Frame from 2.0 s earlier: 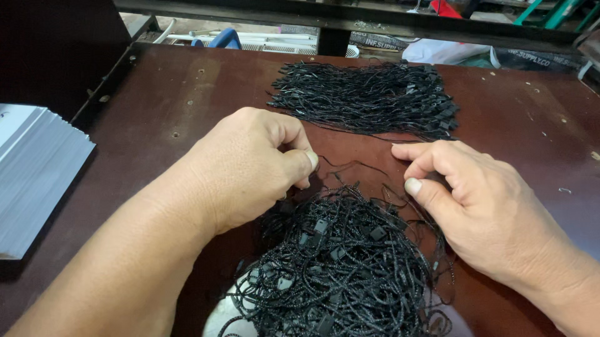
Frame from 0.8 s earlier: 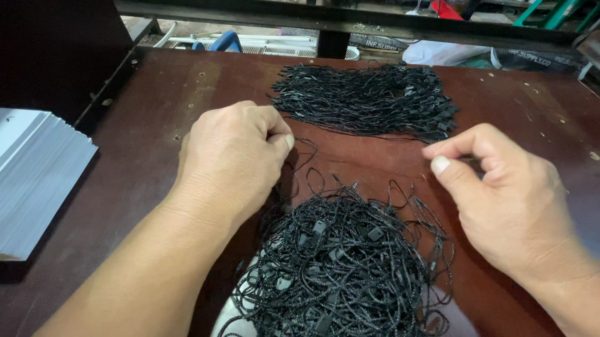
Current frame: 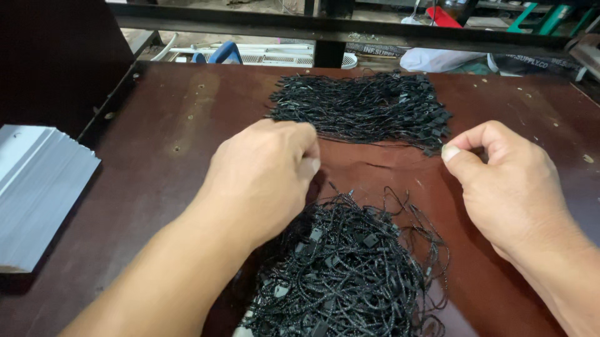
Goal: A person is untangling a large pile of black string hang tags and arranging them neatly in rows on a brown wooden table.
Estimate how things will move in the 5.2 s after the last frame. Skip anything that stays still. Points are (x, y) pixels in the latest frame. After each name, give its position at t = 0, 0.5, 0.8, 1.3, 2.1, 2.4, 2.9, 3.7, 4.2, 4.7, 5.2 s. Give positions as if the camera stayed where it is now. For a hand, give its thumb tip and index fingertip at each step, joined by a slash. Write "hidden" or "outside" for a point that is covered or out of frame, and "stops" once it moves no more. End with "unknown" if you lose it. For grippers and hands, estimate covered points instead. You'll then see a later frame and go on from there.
black string hang tag: (377, 165) (360, 142) (362, 159) (356, 157) (357, 149) (356, 144) (361, 144) hidden hidden hidden hidden
black string hang tag: hidden hidden hidden hidden hidden hidden hidden hidden (400, 239) (400, 234) (407, 199)
left hand: (298, 159)/(305, 171) (276, 132)/(277, 147) (286, 138)/(286, 148) (278, 139)/(272, 144) (306, 164)/(298, 173) (312, 166)/(302, 163) (292, 150)/(302, 142) (315, 176)/(311, 187) (309, 174)/(314, 180) (308, 170)/(315, 177) (415, 205)/(395, 208)
right hand: (454, 152)/(449, 160) (452, 158)/(445, 166) (445, 157)/(442, 167) (438, 158)/(434, 170) (418, 182)/(400, 167) (414, 180)/(400, 161) (455, 157)/(435, 143) (412, 226)/(408, 220) (401, 233)/(382, 212) (389, 226)/(380, 226) (402, 205)/(414, 198)

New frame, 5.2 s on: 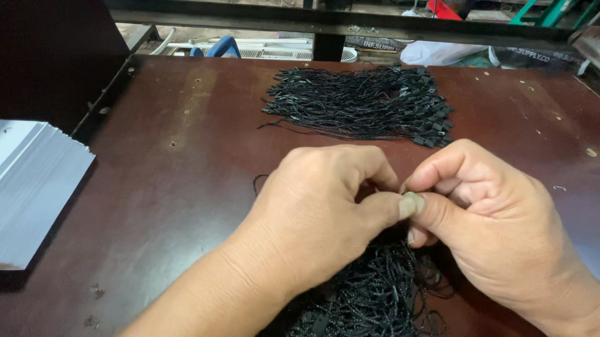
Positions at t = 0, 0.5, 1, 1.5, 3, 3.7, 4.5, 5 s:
black string hang tag: (403, 195) (411, 194) (398, 195) (391, 188) (357, 142) (350, 149) (355, 138) (356, 139)
left hand: (411, 201)/(391, 204) (416, 202)/(401, 212) (392, 175)/(379, 196) (361, 189)/(361, 204) (270, 121)/(269, 143) (272, 137)/(269, 144) (282, 126)/(277, 134) (267, 116)/(271, 121)
right hand: (399, 200)/(411, 193) (413, 194)/(422, 183) (410, 197)/(402, 179) (416, 188)/(413, 180) (446, 157)/(445, 153) (430, 154)/(430, 162) (435, 142)/(434, 154) (454, 139)/(440, 151)

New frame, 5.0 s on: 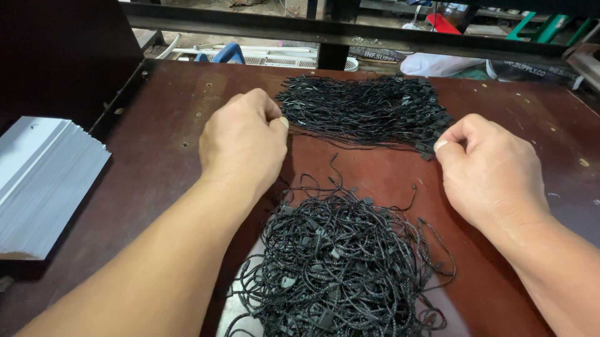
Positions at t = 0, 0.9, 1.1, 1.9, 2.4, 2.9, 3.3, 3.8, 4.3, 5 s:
black string hang tag: hidden hidden hidden (427, 236) (427, 242) (424, 245) (427, 244) (423, 243) (416, 213) (419, 218)
left hand: (277, 120)/(279, 125) (324, 154)/(313, 167) (327, 157)/(314, 168) stops
right hand: (454, 145)/(440, 157) (438, 165)/(428, 167) (391, 224)/(394, 231) (394, 228)/(403, 225) (402, 225)/(400, 227) (395, 222)/(409, 221) (393, 244)/(397, 230) (413, 226)/(424, 227) (414, 201)/(392, 193) (404, 197)/(411, 191)

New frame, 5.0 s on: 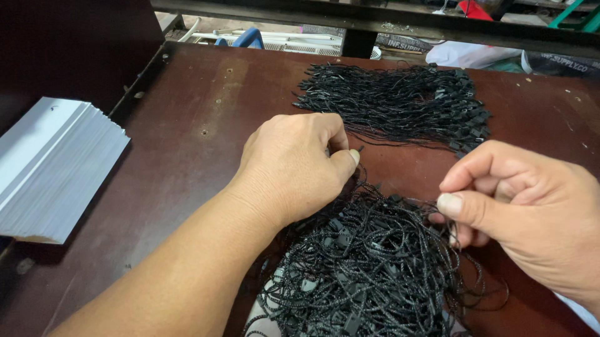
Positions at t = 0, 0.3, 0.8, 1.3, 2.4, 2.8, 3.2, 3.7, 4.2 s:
black string hang tag: (452, 225) (448, 216) (430, 202) (422, 199) (440, 190) (455, 183) (468, 155) (435, 136) (404, 136)
left hand: (352, 155)/(339, 162) (352, 155)/(339, 161) (352, 155)/(338, 162) (350, 144)/(345, 152) (455, 154)/(433, 172) (462, 161)/(436, 197) (452, 162)/(440, 182) (397, 99)/(408, 111) (338, 102)/(321, 127)
right hand: (437, 200)/(445, 194) (447, 202)/(433, 187) (442, 192)/(445, 190) (441, 191)/(432, 187) (449, 198)/(486, 149) (458, 186)/(485, 163) (506, 141)/(508, 140) (474, 156)/(477, 148) (481, 151)/(492, 148)

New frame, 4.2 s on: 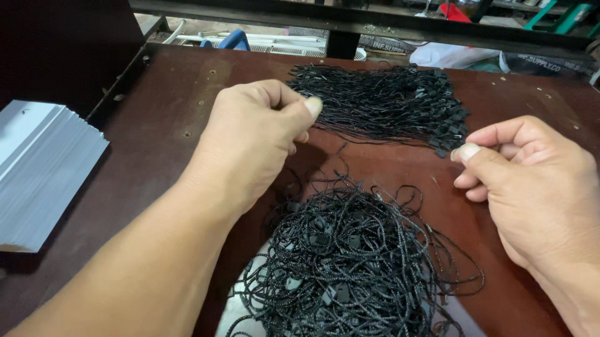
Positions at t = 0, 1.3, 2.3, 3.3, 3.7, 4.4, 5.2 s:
black string hang tag: (384, 133) (381, 145) (387, 142) (395, 141) hidden hidden hidden
black string hang tag: hidden hidden hidden hidden hidden (414, 220) (409, 201)
left hand: (318, 101)/(303, 126) (302, 133)/(294, 138) (367, 161)/(341, 151) (374, 141)/(354, 144) (351, 116)/(336, 156) (352, 132)/(337, 154) (349, 136)/(340, 154)
right hand: (459, 146)/(469, 143) (472, 148)/(460, 147) (436, 163)/(426, 153) (445, 162)/(435, 164) (405, 214)/(382, 195) (417, 203)/(400, 194) (422, 189)/(407, 181)

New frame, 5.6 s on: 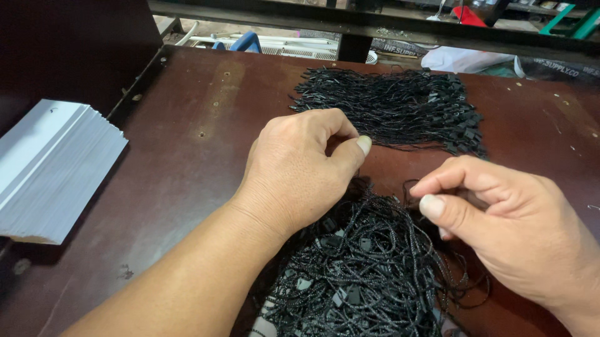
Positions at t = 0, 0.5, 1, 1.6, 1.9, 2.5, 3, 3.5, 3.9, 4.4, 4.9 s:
black string hang tag: (414, 208) (416, 204) (417, 201) (447, 207) (472, 182) (444, 146) (406, 129) (406, 126) (407, 141) (400, 145) (385, 141)
left hand: (362, 140)/(350, 158) (361, 141)/(353, 157) (378, 150)/(369, 157) (440, 178)/(435, 189) (476, 195)/(456, 214) (410, 133)/(379, 158) (344, 98)/(345, 102) (330, 109)/(330, 112) (332, 132)/(333, 142) (320, 135)/(311, 151) (293, 131)/(296, 140)
right hand: (424, 205)/(416, 197) (432, 192)/(414, 191) (432, 198)/(427, 182) (485, 171)/(480, 167) (502, 151)/(496, 156) (490, 145)/(488, 137) (471, 159)/(463, 154) (495, 144)/(493, 140) (491, 145)/(488, 143) (488, 148)/(492, 142) (484, 158)/(478, 148)

